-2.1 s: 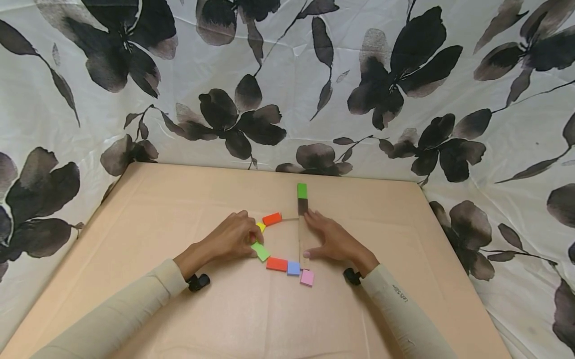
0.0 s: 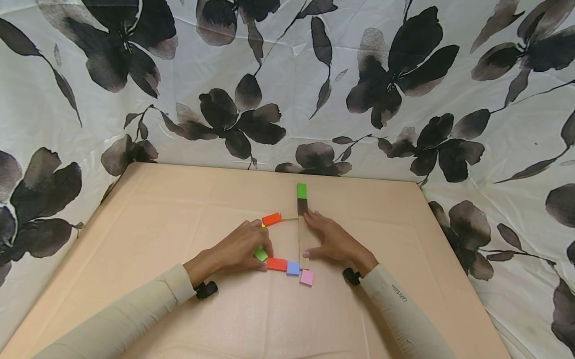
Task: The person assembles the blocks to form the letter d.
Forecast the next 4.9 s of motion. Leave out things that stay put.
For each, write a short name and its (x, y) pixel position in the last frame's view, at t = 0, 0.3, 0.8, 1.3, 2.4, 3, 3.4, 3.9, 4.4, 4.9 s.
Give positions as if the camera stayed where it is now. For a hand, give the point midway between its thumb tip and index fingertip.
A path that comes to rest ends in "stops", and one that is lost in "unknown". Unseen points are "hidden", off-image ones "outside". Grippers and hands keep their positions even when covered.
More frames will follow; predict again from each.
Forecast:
left hand: (267, 266) (267, 266) (266, 260) (252, 233) (273, 257) (281, 267) (277, 267) (285, 267) (297, 270) (296, 261)

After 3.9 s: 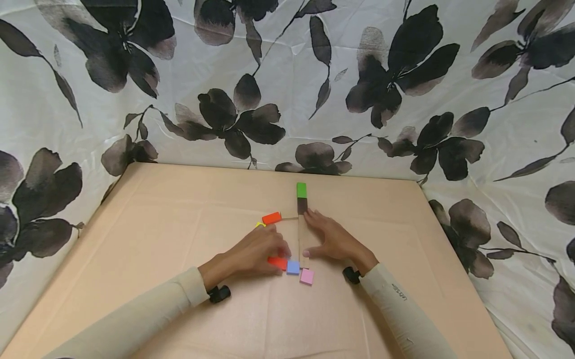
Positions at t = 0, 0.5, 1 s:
left hand: (284, 267) (296, 270) (295, 261)

